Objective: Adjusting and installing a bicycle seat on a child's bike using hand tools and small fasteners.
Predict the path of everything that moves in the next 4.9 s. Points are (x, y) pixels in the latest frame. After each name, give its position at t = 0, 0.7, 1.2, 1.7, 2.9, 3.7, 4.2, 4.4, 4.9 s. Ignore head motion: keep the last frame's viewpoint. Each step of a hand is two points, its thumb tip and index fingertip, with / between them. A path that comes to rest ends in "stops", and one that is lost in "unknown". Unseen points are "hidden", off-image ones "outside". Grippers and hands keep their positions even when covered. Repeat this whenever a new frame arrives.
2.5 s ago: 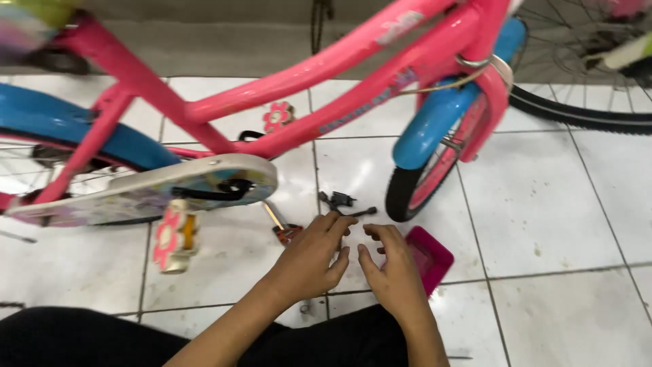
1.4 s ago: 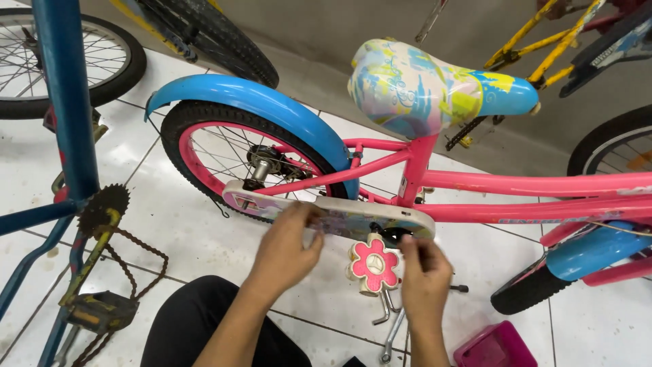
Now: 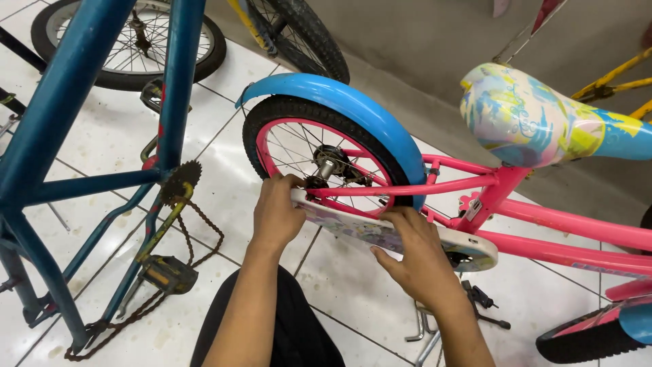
left hand: (293, 211)/(306, 187) (279, 182)/(272, 177) (294, 201)/(277, 184) (355, 212)/(360, 187) (489, 115)/(499, 111) (478, 122)/(486, 117) (472, 125)/(478, 122) (471, 130)/(476, 127) (465, 134)/(469, 130)
right hand: (373, 250)/(377, 218) (311, 233)/(313, 203) (300, 226)/(301, 194) (472, 233)/(489, 210) (494, 158)/(469, 170) (503, 164)/(477, 177) (497, 165)/(477, 172) stops

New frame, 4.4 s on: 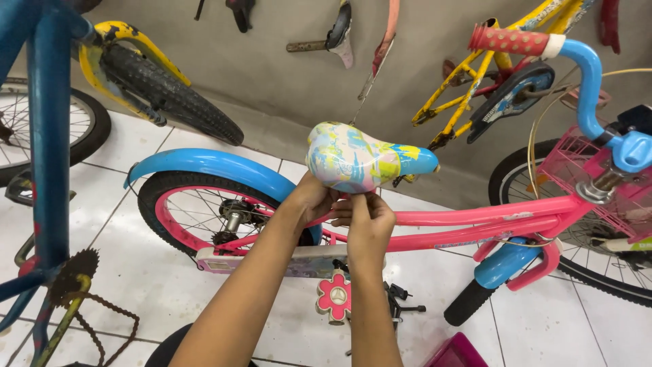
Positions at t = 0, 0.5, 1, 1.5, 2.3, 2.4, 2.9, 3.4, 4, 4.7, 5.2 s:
small silver bolt with nut: hidden hidden (355, 202) (338, 218) (479, 334) (496, 348) outside (453, 362) (472, 366) outside outside
left hand: (338, 163)/(342, 160) (336, 167)/(339, 163) (333, 156)/(335, 152) (341, 200)/(336, 194) (504, 337)/(504, 329) (511, 356)/(512, 347) (435, 364)/(431, 342) (444, 363)/(446, 345) (468, 360)/(469, 360) (473, 366)/(476, 365) outside
right hand: (352, 190)/(346, 200) (351, 191)/(345, 198) (351, 202)/(342, 205) (364, 221)/(347, 215) (477, 331)/(470, 309) (485, 349)/(480, 329) outside/(449, 358) (453, 362)/(448, 353) outside/(479, 365) outside outside

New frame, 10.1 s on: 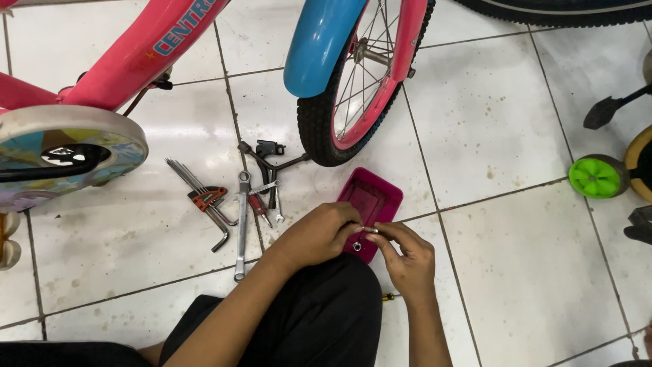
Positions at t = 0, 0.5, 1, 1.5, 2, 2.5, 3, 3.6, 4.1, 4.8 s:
left hand: (358, 225)/(363, 227) (356, 225)/(363, 227) (343, 226)/(356, 226) (343, 222)/(360, 221) (348, 222)/(360, 226) (349, 218)/(362, 222) (349, 220)/(355, 224) (350, 221)/(359, 226) (347, 219)/(355, 225) (358, 223)/(360, 229)
right hand: (372, 233)/(374, 225) (368, 227)/(361, 233) (360, 236)/(365, 228) (362, 236)/(362, 227) (370, 232)/(368, 222) (370, 233)/(361, 245) (363, 229)/(353, 227) (368, 232)/(368, 222) (366, 229)/(364, 223) (369, 227)/(364, 218)

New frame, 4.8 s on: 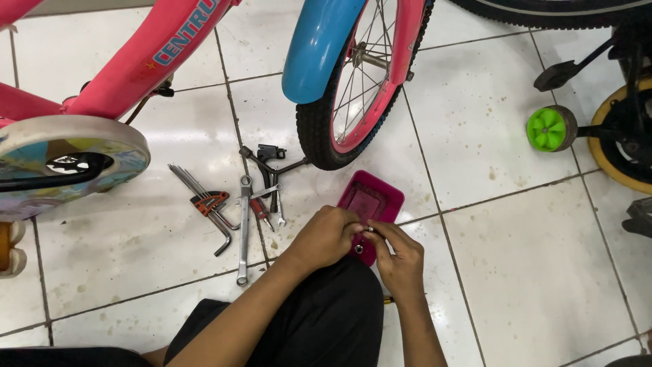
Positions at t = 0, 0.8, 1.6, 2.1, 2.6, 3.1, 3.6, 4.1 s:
left hand: (360, 226)/(362, 232) (355, 221)/(367, 222) (356, 221)/(363, 219) (360, 219)/(364, 223) stops

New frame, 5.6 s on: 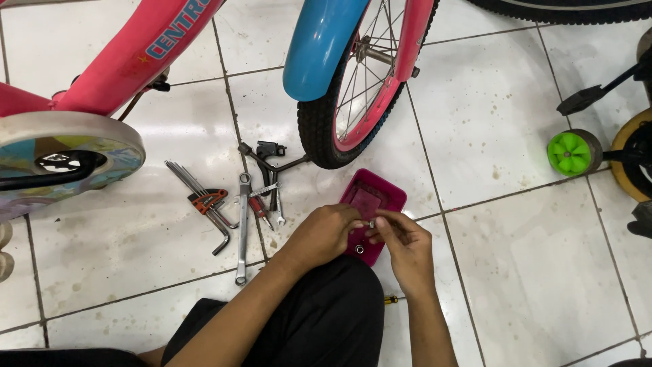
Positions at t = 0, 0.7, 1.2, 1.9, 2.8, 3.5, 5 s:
left hand: (358, 220)/(364, 220) (360, 221)/(365, 225) (361, 220)/(361, 231) (359, 225)/(364, 224) (349, 222)/(357, 222) (365, 228)/(377, 226) (358, 230)/(363, 226)
right hand: (378, 222)/(375, 214) (372, 228)/(371, 217) (374, 229)/(370, 219) (371, 230)/(368, 223) (365, 226)/(354, 228) (362, 237)/(371, 223) (369, 235)/(375, 219)

